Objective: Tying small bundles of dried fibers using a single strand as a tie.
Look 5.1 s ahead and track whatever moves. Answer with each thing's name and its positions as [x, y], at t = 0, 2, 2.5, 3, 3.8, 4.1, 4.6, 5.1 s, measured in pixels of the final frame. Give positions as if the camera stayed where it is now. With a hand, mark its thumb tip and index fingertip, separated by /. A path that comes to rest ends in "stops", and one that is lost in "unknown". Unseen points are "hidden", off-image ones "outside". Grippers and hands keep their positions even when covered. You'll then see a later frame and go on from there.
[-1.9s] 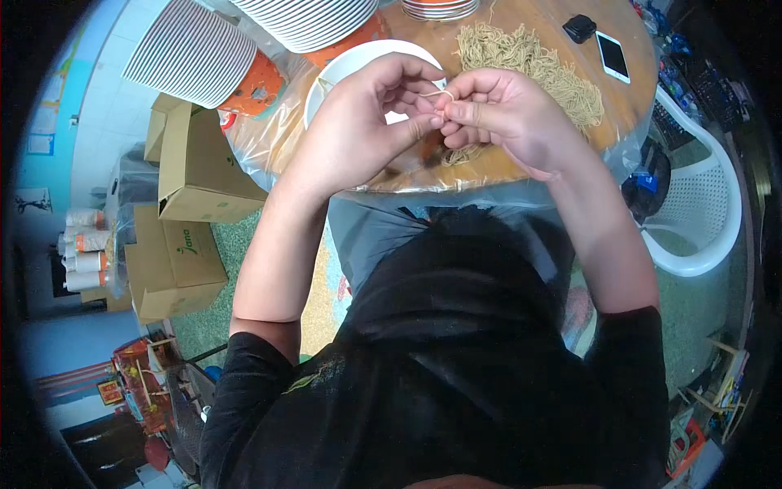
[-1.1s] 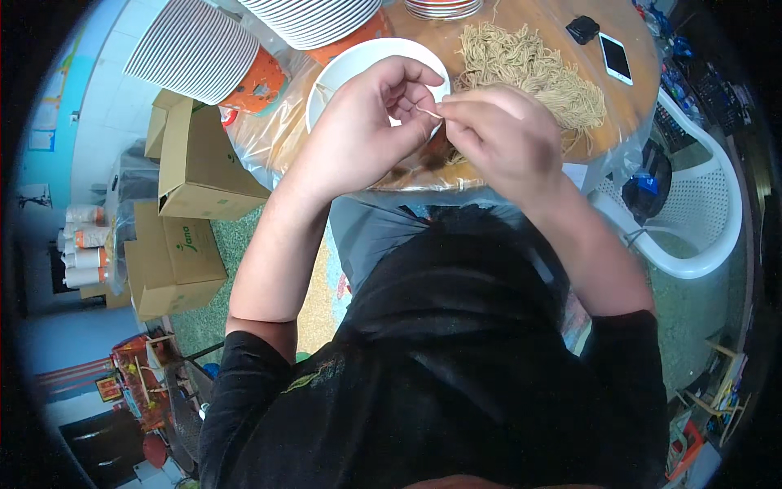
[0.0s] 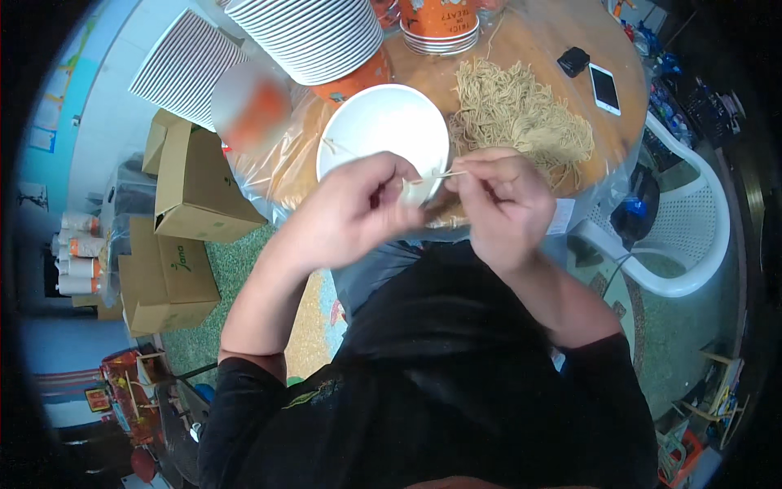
orange paper bucket with white interior: hidden outside outside outside outside outside [366, 133] [366, 128]
right hand: [456, 176]/[467, 170] outside outside outside unknown

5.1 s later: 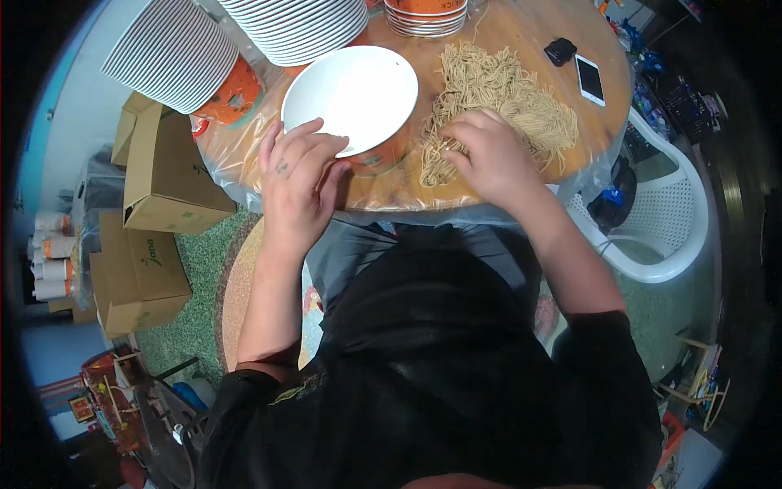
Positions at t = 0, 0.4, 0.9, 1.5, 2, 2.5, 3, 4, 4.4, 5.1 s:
tan twine strand: [445, 145] [415, 173] [418, 187] [395, 216] [387, 207] [386, 223] [405, 189] [407, 165] [404, 165] [396, 164]
left hand: [343, 164]/[345, 142] [394, 213]/[375, 181] [399, 210]/[402, 201] [390, 218]/[393, 227] [373, 213]/[387, 214] [388, 223]/[393, 241] [326, 154]/[324, 120] [380, 177]/[386, 142] [378, 153]/[388, 147] [382, 155]/[385, 152]
right hand: [451, 151]/[451, 140] [440, 172]/[446, 166] [451, 174]/[454, 168] [395, 230]/[391, 210] [413, 205]/[417, 202] [395, 225]/[397, 219] [414, 200]/[417, 198] [413, 170]/[414, 170] [408, 170]/[412, 168] [401, 166]/[407, 168]

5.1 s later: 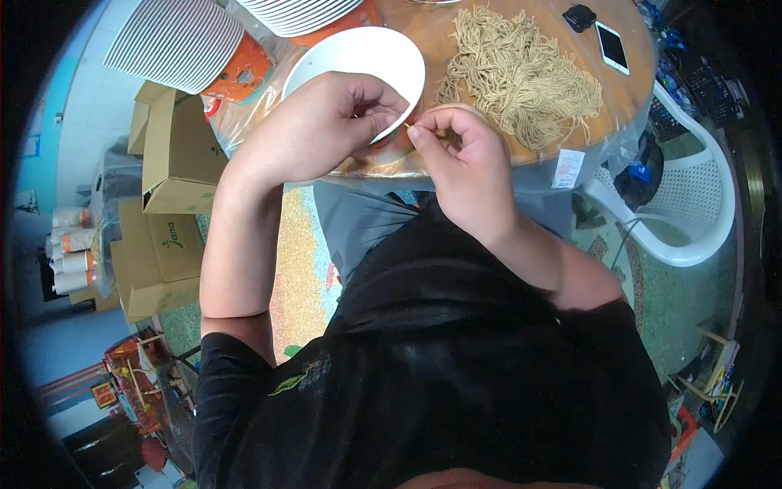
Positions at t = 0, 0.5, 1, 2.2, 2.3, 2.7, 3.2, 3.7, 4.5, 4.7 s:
orange paper bucket with white interior: [360, 67] [375, 66] [362, 68] [360, 58] [363, 59] [374, 59] [372, 57] [375, 55] [360, 67] [361, 66]
tan twine strand: [409, 126] [400, 130] [413, 123] [410, 104] [414, 104] [418, 93] [409, 90] [407, 95] [409, 98] [414, 91]
left hand: [393, 117]/[397, 115] [388, 101]/[383, 98] [404, 120]/[396, 125] [400, 103]/[398, 92] [403, 105]/[401, 97] [403, 104]/[401, 102] [400, 103]/[400, 99] stops
right hand: [414, 128]/[421, 130] [399, 139]/[403, 137] [407, 135]/[409, 132] [419, 91]/[422, 77] [417, 90]/[418, 74] [436, 101]/[445, 91] [419, 118]/[426, 102] [414, 114]/[416, 105] [415, 98]/[404, 97] [417, 91]/[412, 86]

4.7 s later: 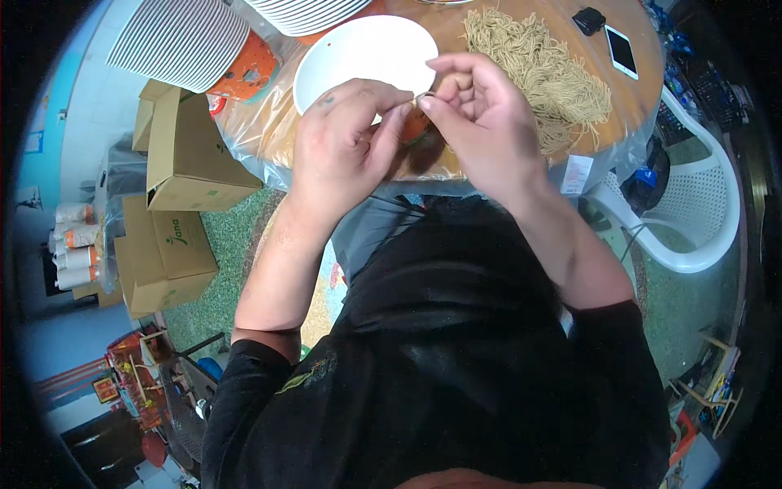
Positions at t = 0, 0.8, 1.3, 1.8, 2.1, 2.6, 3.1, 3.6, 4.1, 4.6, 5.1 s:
orange paper bucket with white interior: [368, 68] [362, 75] [374, 57] [371, 56] [371, 51] [373, 48] [364, 49] [367, 47] [368, 45] [366, 44] [362, 41]
tan twine strand: [422, 95] [408, 107] [411, 109] [409, 104] [414, 99] [418, 95] [418, 95] [421, 93] [422, 88] [415, 88] [410, 91]
left hand: [404, 109]/[404, 103] [392, 140]/[394, 125] [409, 90]/[408, 93] [410, 88]/[408, 92] [407, 86]/[407, 88] [404, 93]/[412, 77] [413, 96]/[417, 80] [416, 87]/[420, 80] [412, 88]/[414, 89] [412, 89]/[411, 82] [407, 78]/[406, 67]
right hand: [425, 95]/[420, 90] [428, 78]/[429, 75] [427, 118]/[425, 108] [411, 128]/[418, 120] [419, 112]/[427, 110] [430, 96]/[422, 100] [424, 97]/[418, 96] [426, 94]/[419, 94] [425, 88]/[435, 73] [423, 84]/[415, 74] [427, 93]/[423, 81]

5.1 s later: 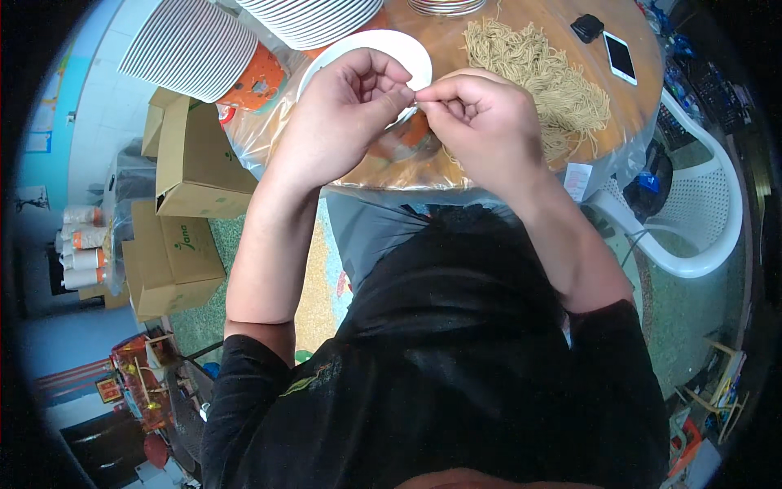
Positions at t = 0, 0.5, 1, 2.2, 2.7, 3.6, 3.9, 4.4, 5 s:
orange paper bucket with white interior: [367, 55] [371, 57] [380, 66] [366, 95] [352, 99] [338, 101] [336, 101] [343, 99] [343, 99]
tan twine strand: [413, 104] [422, 100] [427, 130] [416, 132] [373, 119] [414, 110] [431, 67] [421, 91] [407, 108]
left hand: [409, 91]/[409, 81] [416, 92]/[422, 90] [409, 94]/[402, 104] [339, 146]/[334, 149] [307, 134]/[278, 107] [328, 161]/[324, 137] [354, 155]/[353, 134] [425, 182]/[403, 144] [405, 186]/[402, 172]
right hand: [429, 105]/[425, 94] [429, 97]/[443, 96] [448, 159]/[470, 154] [496, 125]/[489, 106] [528, 72]/[525, 66] [444, 112]/[444, 117] [484, 80]/[465, 78] [458, 106]/[447, 100] [417, 200]/[413, 140]

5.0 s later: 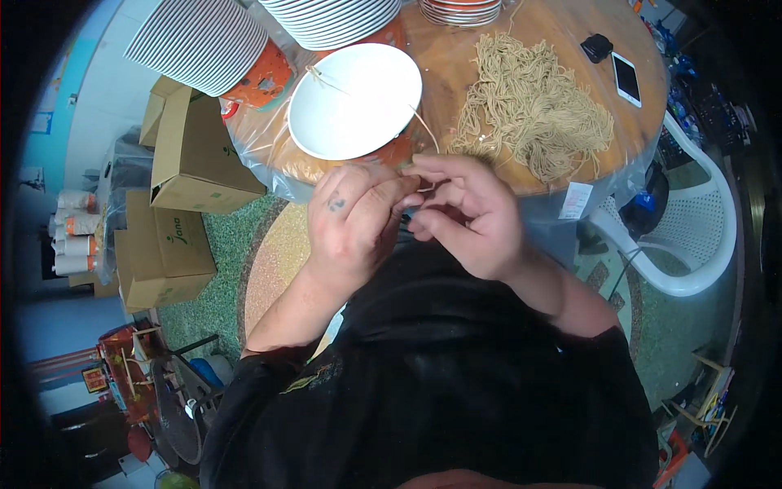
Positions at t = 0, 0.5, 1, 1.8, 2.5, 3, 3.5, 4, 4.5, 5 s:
orange paper bucket with white interior: [357, 105] [357, 105] [365, 86] [362, 87] [367, 79] [367, 76] [369, 74] [381, 75] [389, 71] [387, 73]
tan twine strand: [418, 120] [413, 134] [433, 111] [427, 108] [439, 95] [416, 106] [418, 108] [427, 102] [425, 124] [425, 124]
left hand: [411, 197]/[410, 183] [410, 201]/[399, 194] [389, 128]/[392, 123] [393, 129]/[399, 125] [398, 122]/[398, 128] [407, 106]/[403, 107] [415, 101]/[404, 102] [417, 122]/[419, 100] [417, 126]/[425, 112] [418, 114]/[415, 120]
right hand: [422, 212]/[422, 152] [421, 197]/[425, 187] [421, 143]/[430, 139] [408, 146]/[417, 143] [423, 127]/[430, 120] [428, 95]/[436, 85] [422, 111]/[429, 95] [425, 112]/[434, 103] [432, 120]/[437, 105] [442, 122]/[444, 111]

